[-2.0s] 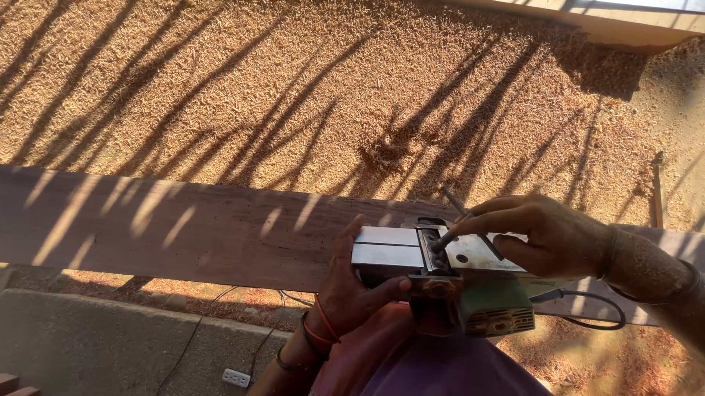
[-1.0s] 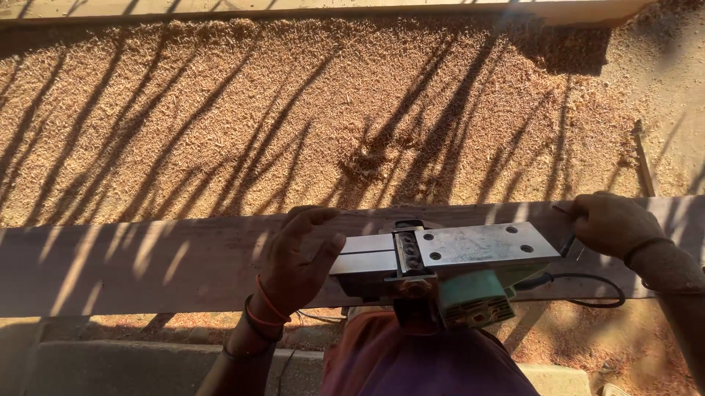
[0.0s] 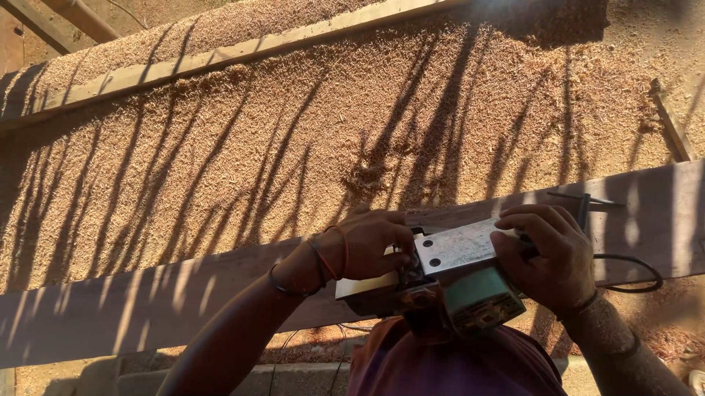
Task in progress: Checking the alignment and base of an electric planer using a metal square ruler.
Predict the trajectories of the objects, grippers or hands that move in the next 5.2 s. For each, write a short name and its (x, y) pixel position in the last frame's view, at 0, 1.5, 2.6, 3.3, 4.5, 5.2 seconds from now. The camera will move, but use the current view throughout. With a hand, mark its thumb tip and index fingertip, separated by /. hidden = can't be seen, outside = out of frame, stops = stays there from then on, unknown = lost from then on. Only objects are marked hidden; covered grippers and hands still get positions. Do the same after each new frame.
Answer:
left hand: (406, 263)/(409, 260) (415, 254)/(400, 253) (349, 276)/(347, 264) (382, 253)/(386, 239) (410, 245)/(403, 244) (409, 248)/(396, 244)
right hand: (495, 236)/(504, 228) (492, 236)/(500, 232) (516, 237)/(513, 213) (524, 231)/(519, 207) (509, 231)/(509, 213) (512, 231)/(510, 214)

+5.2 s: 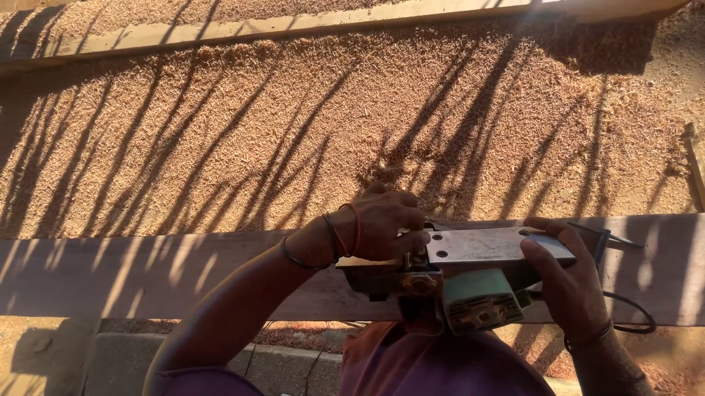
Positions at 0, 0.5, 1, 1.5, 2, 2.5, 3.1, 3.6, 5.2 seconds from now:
green electric planer: (449, 274) (451, 273) (450, 273) (449, 273) (448, 274) (449, 271) (446, 270) (448, 276) (441, 306)
left hand: (422, 246)/(409, 239) (424, 249)/(412, 242) (417, 248)/(418, 242) (422, 245)/(410, 240) (424, 246)/(411, 238) (421, 246)/(412, 239) (420, 249)/(414, 234) (416, 245)/(410, 218) (293, 316)/(288, 302)
right hand: (530, 243)/(528, 225) (530, 242)/(528, 225) (530, 243)/(530, 226) (529, 242)/(528, 226) (527, 243)/(527, 224) (526, 242)/(525, 225) (525, 239)/(526, 221) (582, 199)/(580, 181) (646, 104)/(641, 105)

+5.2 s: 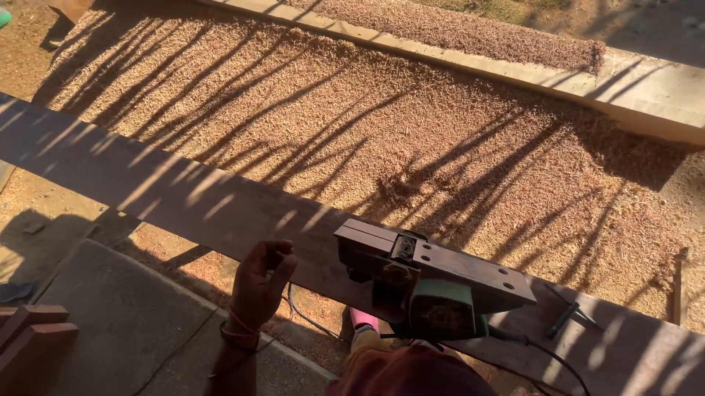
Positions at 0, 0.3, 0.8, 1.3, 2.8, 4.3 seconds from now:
green electric planer: (430, 282) (430, 282) (430, 282) (429, 301) (434, 296) (444, 297)
metal square ruler: hidden (519, 228) (489, 265) (489, 268) (488, 263) (493, 262)
left hand: (292, 259)/(291, 247) (326, 237)/(320, 212) (338, 237)/(333, 210) (398, 309)/(403, 279) (362, 279)/(355, 246) (375, 291)/(372, 272)
right hand: (656, 201)/(653, 203) (552, 253)/(542, 248) (520, 277)/(515, 277) (524, 281)/(517, 278) (525, 277)/(519, 277) (530, 274)/(526, 275)

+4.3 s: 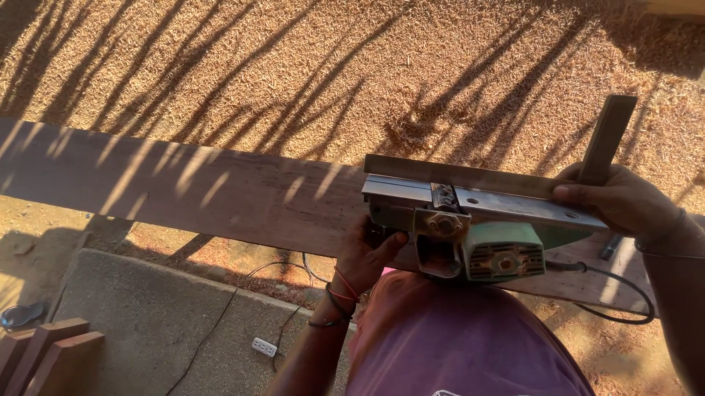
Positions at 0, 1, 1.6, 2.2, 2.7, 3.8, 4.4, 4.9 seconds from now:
green electric planer: (476, 229) (475, 227) (473, 226) (473, 227) (476, 227) (482, 231) (487, 222) (489, 222)
left hand: (403, 237)/(395, 218) (386, 233)/(387, 216) (384, 228)/(390, 219) (374, 220)/(396, 218) (437, 250)/(400, 219) (383, 213)/(411, 227) (398, 211)/(396, 197) (374, 213)/(401, 200)

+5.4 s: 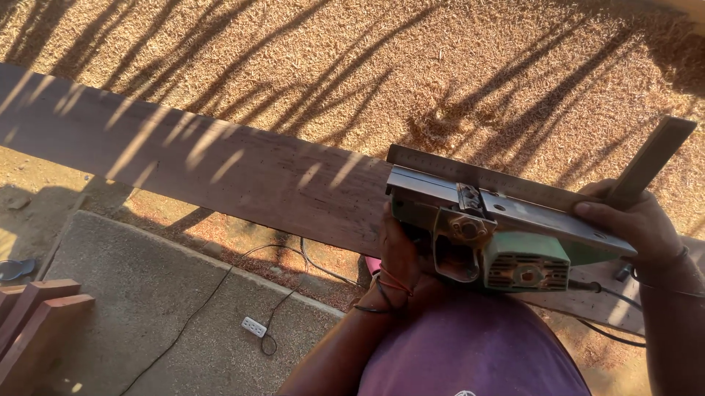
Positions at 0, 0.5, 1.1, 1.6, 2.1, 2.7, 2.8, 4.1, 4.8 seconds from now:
left hand: (388, 212)/(412, 202) (429, 223)/(408, 191) (420, 225)/(392, 205) (408, 205)/(423, 200) (391, 207)/(397, 195) (406, 215)/(414, 204) (406, 219)/(394, 202) (426, 231)/(418, 204) (426, 236)/(420, 214)

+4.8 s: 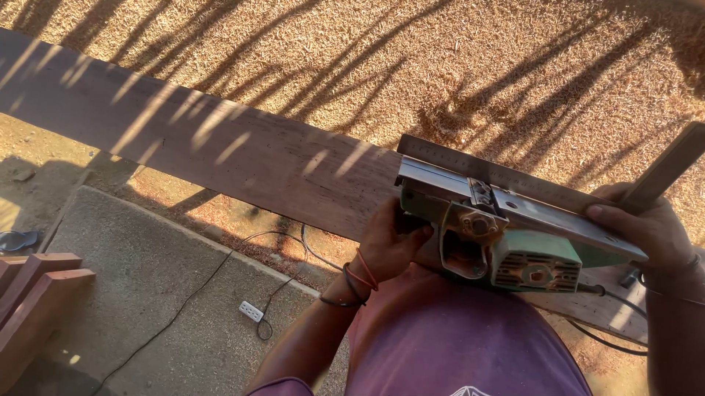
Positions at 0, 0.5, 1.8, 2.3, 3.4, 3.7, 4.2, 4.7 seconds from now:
left hand: (430, 232)/(425, 209) (419, 233)/(426, 211) (429, 226)/(406, 201) (426, 235)/(430, 209) (437, 237)/(436, 212) (429, 228)/(415, 206) (424, 233)/(432, 210) (431, 229)/(415, 209)

